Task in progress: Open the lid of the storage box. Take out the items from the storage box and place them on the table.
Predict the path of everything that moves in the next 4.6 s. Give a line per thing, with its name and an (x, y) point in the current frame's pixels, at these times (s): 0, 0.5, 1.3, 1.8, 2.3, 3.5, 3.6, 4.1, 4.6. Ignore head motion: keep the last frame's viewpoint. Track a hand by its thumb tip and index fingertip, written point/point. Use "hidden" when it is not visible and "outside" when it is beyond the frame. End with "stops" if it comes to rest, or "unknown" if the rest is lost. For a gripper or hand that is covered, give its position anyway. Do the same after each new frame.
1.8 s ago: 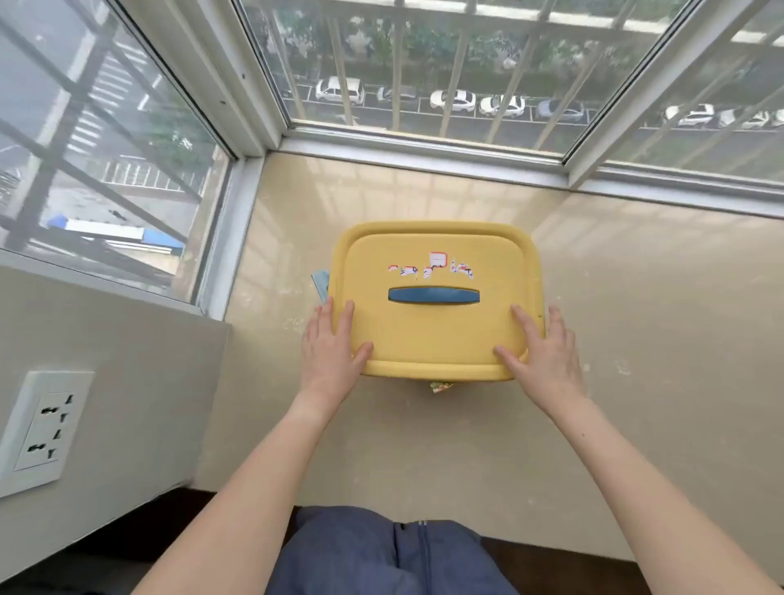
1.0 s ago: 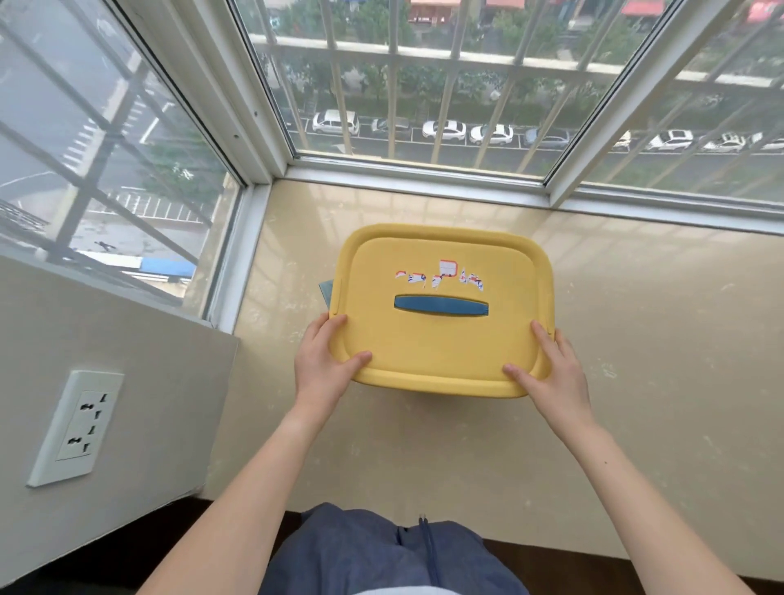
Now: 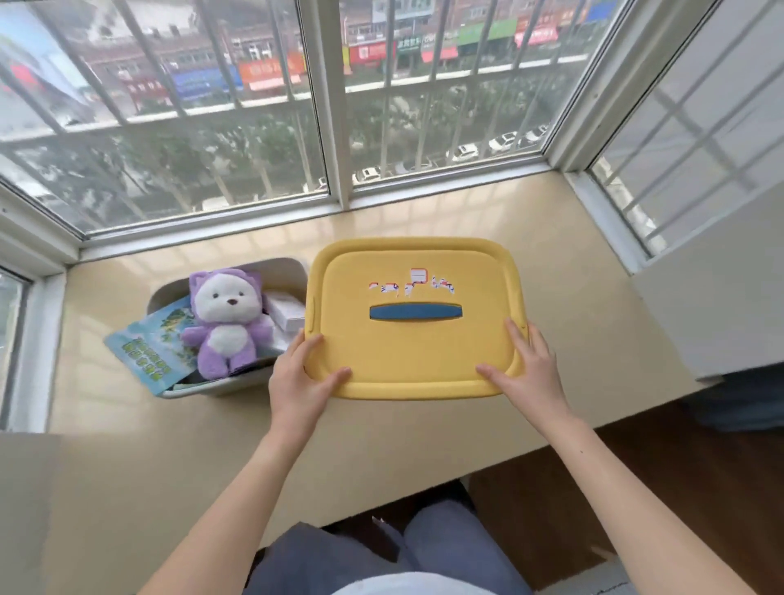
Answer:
yellow lid with blue handle: (415, 317) (462, 297) (419, 289) stops
left hand: (349, 371)/(323, 337) (423, 348)/(395, 327) (390, 329)/(367, 319) (395, 299)/(383, 292) (433, 385)/(413, 369) (140, 367)/(114, 339) (139, 345)/(105, 320) (148, 358)/(135, 346) (150, 356)/(133, 336)
right hand: (478, 364)/(510, 318) (523, 321)/(534, 282) (462, 305)/(470, 279) (474, 277)/(476, 264) (499, 345)/(485, 324) (209, 347)/(230, 303) (210, 333)/(234, 292) (201, 336)/(224, 283) (206, 327)/(220, 283)

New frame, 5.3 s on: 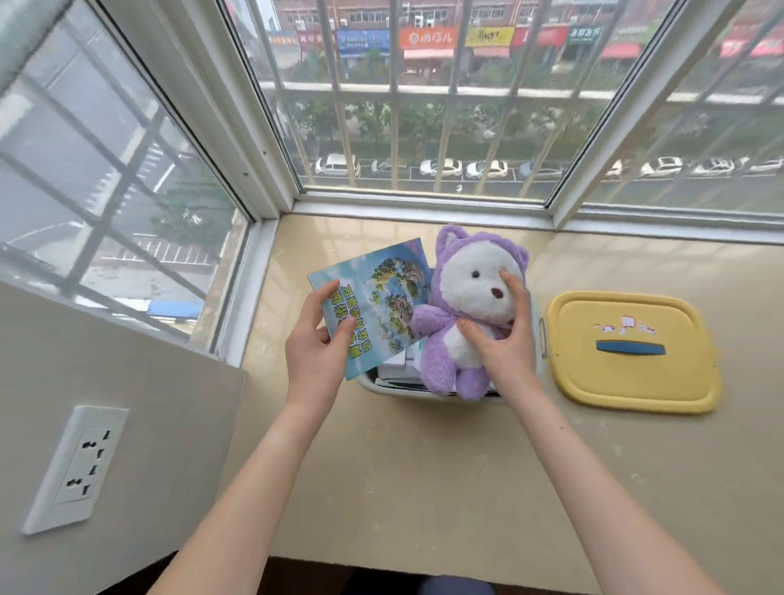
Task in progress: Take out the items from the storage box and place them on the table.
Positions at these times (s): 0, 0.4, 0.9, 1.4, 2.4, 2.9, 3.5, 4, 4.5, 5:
purple plush bear: (472, 317) (563, 446) (670, 530) (609, 479) (608, 474) (609, 479) (613, 474) stops
blue booklet with globe picture: (375, 304) (414, 415) (526, 528) (501, 477) (501, 472) (509, 478) stops
long white box with barcode: (489, 329) (489, 329) (489, 329) (489, 329) (489, 329) (489, 329) (489, 329) (489, 329) (489, 329) (470, 322)
left hand: (352, 318)/(341, 287) (380, 440)/(363, 404) (507, 567)/(489, 527) (479, 493)/(471, 464) (508, 520)/(482, 516) (513, 529)/(485, 511) outside/(486, 557) (391, 443)/(377, 404) (403, 351)/(379, 324) (415, 349)/(396, 320)
right hand: (461, 320)/(500, 273) (559, 463)/(620, 410) (678, 550)/(716, 501) (608, 487)/(632, 450) (602, 488)/(633, 453) (622, 497)/(649, 456) (675, 579)/(655, 517) (540, 445)/(547, 406) (491, 345)/(511, 318) (476, 339)/(478, 316)

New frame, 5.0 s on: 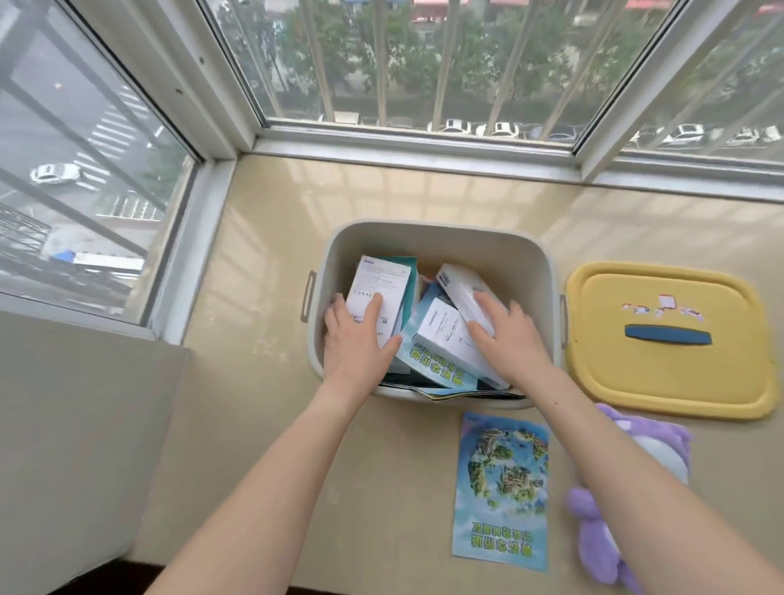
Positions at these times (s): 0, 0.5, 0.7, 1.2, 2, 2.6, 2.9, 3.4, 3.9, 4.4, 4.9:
white box with dark blue side: (377, 298) (374, 290) (350, 308) (217, 441) (337, 456) stops
long white box with barcode: (468, 298) (490, 283) (504, 298) (362, 443) (416, 462) (411, 461) (405, 472) stops
teal pack of wet wipes: (407, 294) (407, 294) (407, 294) (407, 294) (407, 294) (407, 294) (407, 294) (407, 294) (407, 294) (385, 306) (394, 304)
left hand: (394, 330)/(372, 292) (396, 335)/(364, 287) (378, 364)/(339, 305) (240, 500)/(198, 440) (361, 497)/(326, 454) (352, 494)/(328, 453) (302, 503)/(299, 459) (320, 414)/(311, 354) (388, 322)/(355, 278) (396, 330)/(357, 287) (401, 331)/(371, 276)
right hand: (474, 320)/(478, 291) (481, 323)/(497, 285) (485, 347)/(514, 302) (333, 525)/(363, 468) (379, 500)/(409, 476) (380, 497)/(412, 467) (404, 517)/(423, 491) (538, 416)/(560, 368) (474, 334)/(499, 276) (454, 359)/(467, 307) (453, 347)/(470, 303)

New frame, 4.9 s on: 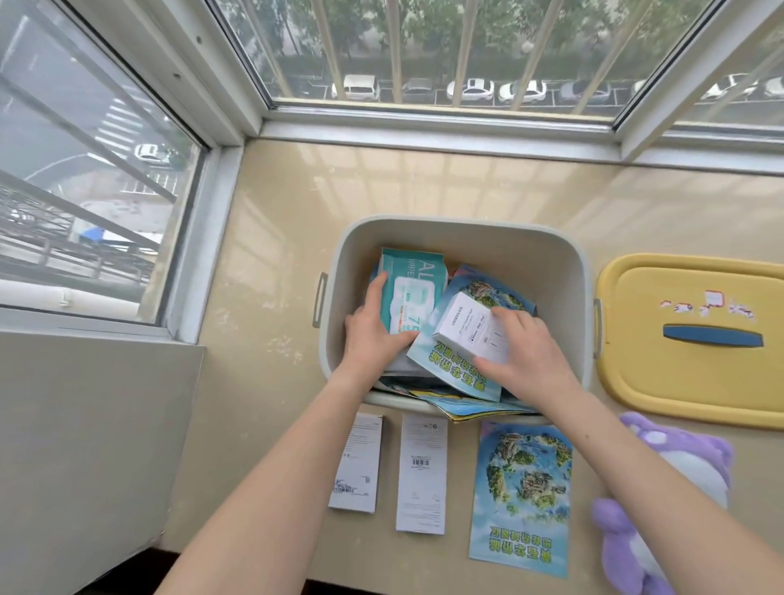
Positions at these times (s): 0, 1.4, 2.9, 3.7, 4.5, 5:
long white box with cable diagram: (480, 334) (399, 544) (420, 476) stops
teal pack of wet wipes: (410, 304) (229, 500) (281, 445) stops
blue booklet with dragon picture: (352, 332) (352, 332) (352, 332) (352, 332) (405, 301) (406, 308)
left hand: (418, 334)/(386, 276) (223, 541)/(183, 458) (274, 469)/(252, 421) (322, 431)/(318, 364) (405, 322)/(379, 281) (393, 327)/(384, 290)
right hand: (473, 353)/(493, 304) (369, 580)/(444, 528) (394, 467)/(457, 462) (537, 461)/(572, 410) (480, 335)/(507, 295) (481, 350)/(506, 314)

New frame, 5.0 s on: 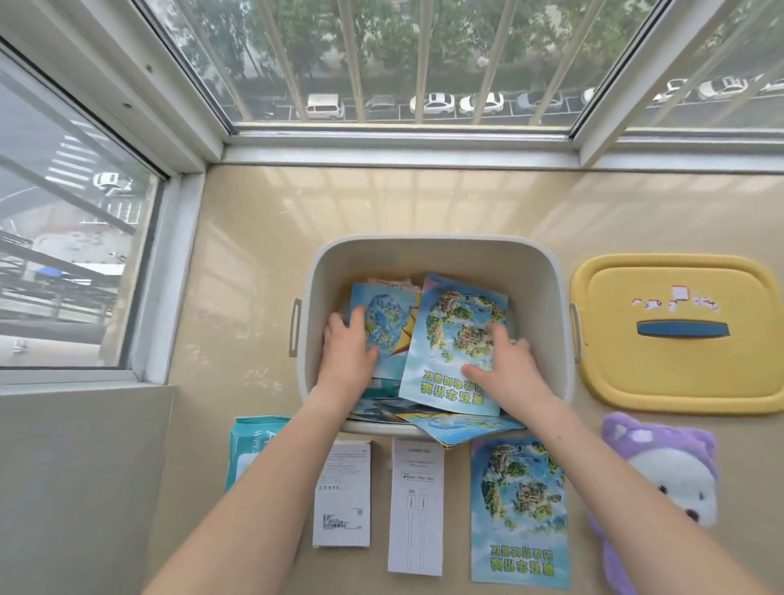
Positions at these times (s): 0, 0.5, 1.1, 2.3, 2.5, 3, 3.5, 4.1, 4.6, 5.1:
blue booklet with globe picture: (454, 345) (472, 329) (712, 533) (529, 520) (530, 523) outside hidden hidden hidden hidden
blue booklet with dragon picture: (386, 326) (382, 324) (346, 476) (407, 564) (420, 562) (521, 549) (514, 494) (522, 503) stops
left hand: (374, 347)/(362, 310) (347, 336)/(360, 302) (267, 562)/(232, 504) outside outside outside/(478, 590) (530, 554)/(499, 543) outside/(545, 594) outside (295, 581)/(295, 513)
right hand: (464, 364)/(486, 324) (506, 342)/(506, 308) (765, 573)/outside (558, 545)/(559, 505) (559, 543)/(560, 499) (673, 578)/(673, 525) (691, 565)/(687, 512) outside/(720, 562) outside (579, 591)/(581, 505)

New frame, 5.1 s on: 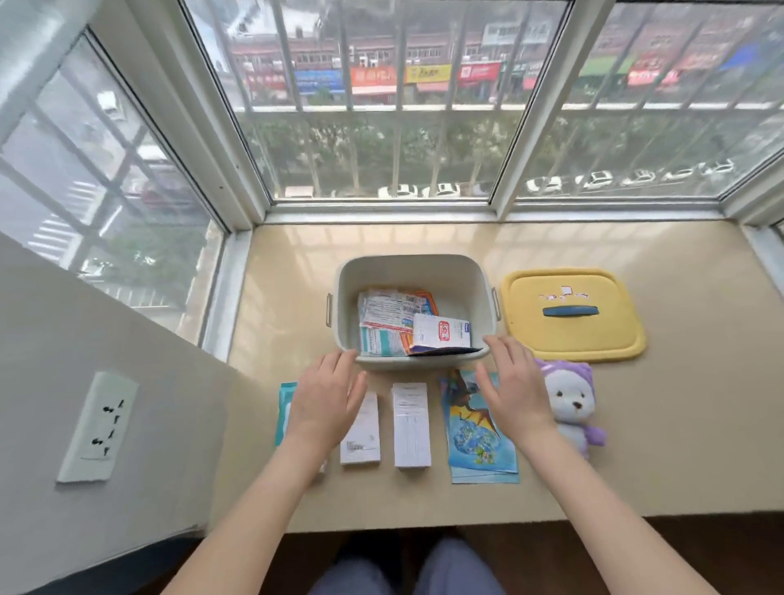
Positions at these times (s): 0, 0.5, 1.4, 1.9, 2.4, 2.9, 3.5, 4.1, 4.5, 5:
white and red printed sachet: (394, 310) (394, 310) (393, 308) (397, 310) (375, 288) (325, 364) (249, 426) (259, 419) (266, 415) (263, 405)
white and blue box with red label: (442, 332) (442, 332) (429, 320) (431, 304) (444, 278) (457, 344) (357, 426) (355, 423) (359, 422) (342, 421)
left hand: (359, 372)/(351, 362) (376, 319)/(366, 300) (385, 317)/(364, 295) (385, 313)/(381, 303) (358, 296)/(350, 291) (305, 384)/(293, 377) (235, 444)/(223, 433) (247, 436)/(238, 423) (253, 431)/(245, 422) (249, 422)/(239, 412)
right hand: (481, 363)/(486, 345) (448, 314)/(455, 286) (426, 334)/(433, 305) (425, 318)/(441, 286) (431, 295)/(463, 262) (440, 370)/(478, 329) (333, 431)/(382, 407) (331, 414)/(381, 412) (334, 415)/(382, 412) (341, 402)/(366, 383)

